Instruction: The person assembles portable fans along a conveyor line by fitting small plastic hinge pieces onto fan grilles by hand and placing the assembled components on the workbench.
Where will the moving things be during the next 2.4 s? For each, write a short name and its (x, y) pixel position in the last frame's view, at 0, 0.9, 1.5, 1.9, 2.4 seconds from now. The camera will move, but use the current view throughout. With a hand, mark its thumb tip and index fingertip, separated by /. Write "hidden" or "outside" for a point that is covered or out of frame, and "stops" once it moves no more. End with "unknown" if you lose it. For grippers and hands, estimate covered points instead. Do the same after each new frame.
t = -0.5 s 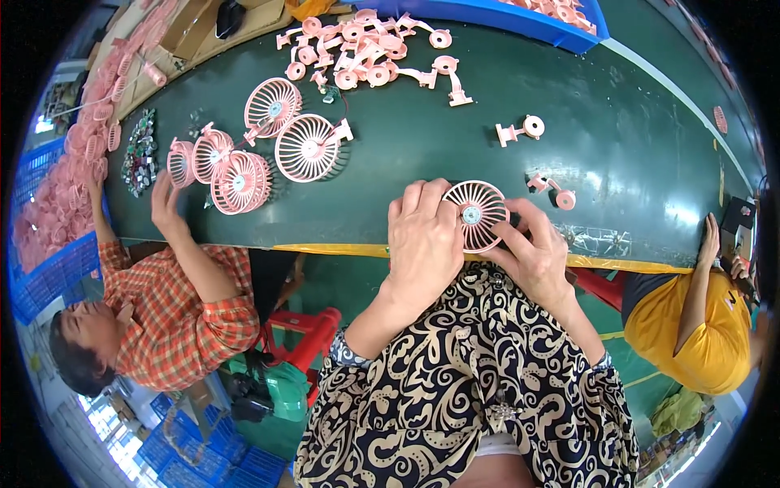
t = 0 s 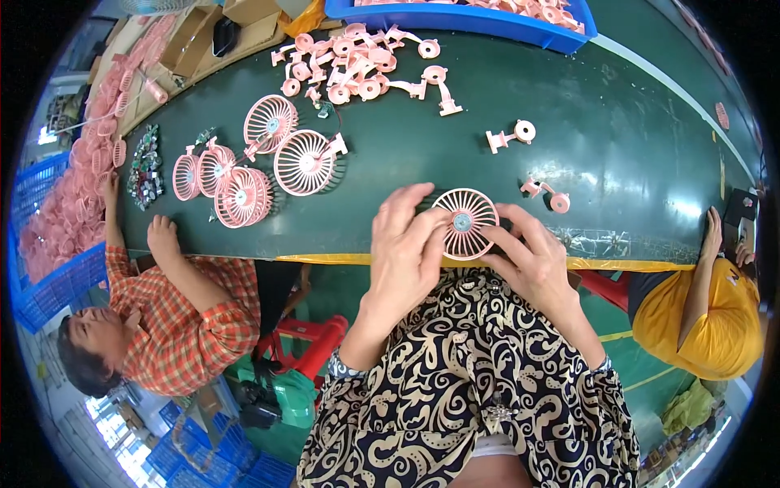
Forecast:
pink plastic hinge piece: (548, 194) (548, 195) (445, 214) (442, 221) (440, 218)
left hand: (440, 228)/(440, 213) (414, 235)/(410, 217) (412, 225)/(410, 218) (405, 221)/(405, 216) (406, 220)/(402, 214)
right hand: (488, 254)/(494, 230) (548, 207)/(558, 189) (456, 225)/(466, 211) (456, 227)/(461, 215) (453, 226)/(464, 221)

